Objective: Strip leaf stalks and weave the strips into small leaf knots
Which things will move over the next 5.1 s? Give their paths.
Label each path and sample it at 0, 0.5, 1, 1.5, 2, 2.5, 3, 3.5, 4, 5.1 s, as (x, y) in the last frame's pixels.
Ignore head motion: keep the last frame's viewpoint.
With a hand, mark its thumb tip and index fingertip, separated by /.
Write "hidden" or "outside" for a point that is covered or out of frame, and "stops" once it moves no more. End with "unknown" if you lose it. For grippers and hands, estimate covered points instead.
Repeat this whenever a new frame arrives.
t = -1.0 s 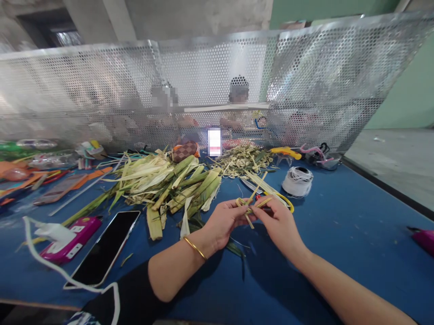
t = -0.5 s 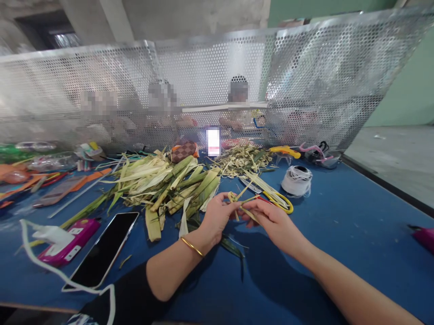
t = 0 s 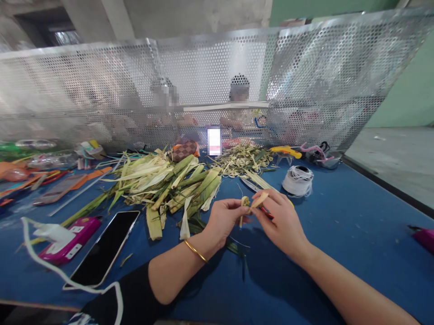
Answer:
small woven knot of pale green leaf strips: (245, 205) (243, 201) (241, 200) (246, 204) (248, 205) (252, 209) (259, 220) (264, 227) (262, 231) (242, 202)
left hand: (255, 207)/(252, 206) (249, 204)/(249, 205) (249, 200)/(246, 202) (253, 205)/(247, 203) (250, 210)/(248, 207) (251, 214)/(255, 214) (259, 230)/(259, 236) (274, 238)/(263, 242) (273, 239)/(268, 244) (250, 201)/(248, 208)
right hand: (255, 207)/(252, 209) (257, 203)/(258, 204) (250, 213)/(252, 222) (258, 203)/(256, 207) (253, 207)/(263, 221) (252, 204)/(260, 216) (256, 208)/(264, 215) (261, 197)/(264, 202) (264, 194)/(268, 199) (255, 208)/(261, 221)

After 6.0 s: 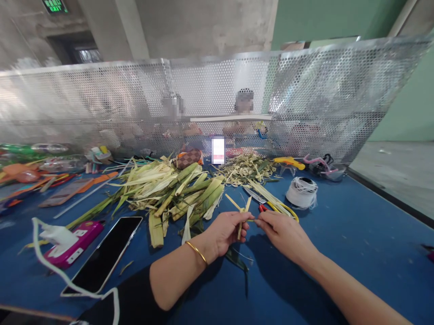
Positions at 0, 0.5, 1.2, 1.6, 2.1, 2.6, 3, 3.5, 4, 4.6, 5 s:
right hand: (256, 219)/(261, 231) (257, 219)/(262, 230) (259, 219)/(262, 229) (257, 219)/(262, 230) (257, 220)/(261, 230) (258, 220)/(260, 228) (258, 219)/(259, 226) (261, 214)/(261, 222) (245, 235)/(239, 235) (251, 249)/(246, 256) (247, 257)/(238, 260)

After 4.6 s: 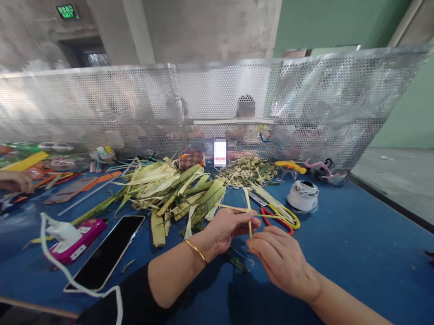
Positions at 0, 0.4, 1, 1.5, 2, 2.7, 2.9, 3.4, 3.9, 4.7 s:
small woven knot of pale green leaf strips: (250, 213) (250, 215) (247, 217) (258, 226) (258, 227) (269, 245) (263, 232) (249, 207) (244, 207) (249, 213)
left hand: (258, 214)/(257, 214) (254, 215)/(256, 215) (253, 216)/(254, 221) (265, 224)/(261, 235) (261, 217)/(267, 234) (282, 244)/(277, 259) (269, 223)/(271, 235) (258, 213)/(257, 209) (248, 212)/(252, 206) (257, 213)/(256, 219)
right hand: (253, 249)/(248, 256) (249, 256)/(240, 259) (256, 221)/(256, 230) (259, 209)/(261, 222) (275, 200)/(282, 221) (263, 215)/(270, 226) (276, 204)/(274, 211) (252, 224)/(256, 240) (255, 226)/(258, 241) (261, 214)/(261, 232)

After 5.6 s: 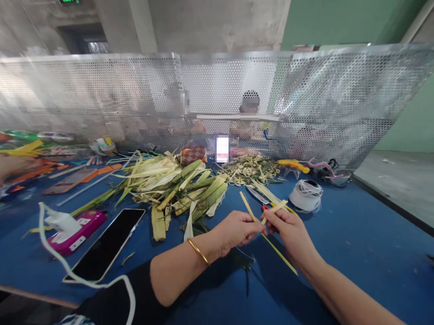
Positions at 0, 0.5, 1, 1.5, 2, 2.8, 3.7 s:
small woven knot of pale green leaf strips: (262, 225) (265, 243) (264, 227) (258, 219) (262, 226) (254, 208) (253, 210)
left hand: (269, 228)/(267, 237) (271, 243)/(272, 257) (265, 213)/(273, 234) (262, 217)/(259, 228) (273, 224)/(267, 236) (264, 213)/(261, 210) (259, 213)/(255, 207)
right hand: (262, 210)/(263, 221) (257, 223)/(259, 232) (283, 200)/(273, 202) (258, 227)/(269, 245) (266, 212)/(267, 221) (256, 220)/(257, 234) (255, 223)/(260, 239)

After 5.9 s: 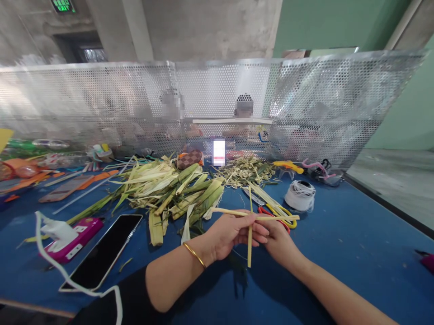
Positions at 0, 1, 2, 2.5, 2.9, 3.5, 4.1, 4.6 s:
small woven knot of pale green leaf strips: (252, 218) (249, 220) (247, 214) (242, 214) (262, 256) (250, 230) (248, 222) (247, 217)
left hand: (256, 214)/(260, 223) (258, 216)/(258, 232) (247, 208)/(255, 212) (246, 209)/(250, 214) (275, 250)/(270, 272) (256, 222)/(259, 237) (254, 221)/(258, 223) (258, 219)/(257, 219)

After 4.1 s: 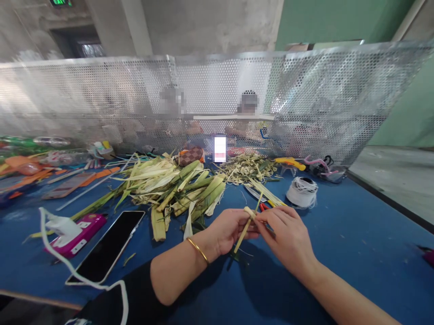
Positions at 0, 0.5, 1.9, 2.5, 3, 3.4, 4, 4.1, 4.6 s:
small woven knot of pale green leaf strips: (250, 218) (249, 213) (244, 209) (258, 216) (249, 208) (249, 208) (252, 211) (254, 213) (251, 211)
left hand: (256, 217)/(260, 218) (260, 215)/(259, 215) (253, 207)/(245, 208) (271, 224)/(267, 223) (258, 207)/(254, 214) (258, 208)/(254, 214) (257, 214)/(251, 210) (260, 215)/(253, 213) (254, 213)/(257, 212)
right hand: (259, 218)/(257, 225) (255, 222)/(248, 224) (261, 219)/(249, 219) (263, 209)/(263, 216) (260, 214)/(258, 213) (255, 219)/(254, 228) (261, 214)/(256, 216) (264, 209)/(261, 213) (259, 214)/(257, 220)

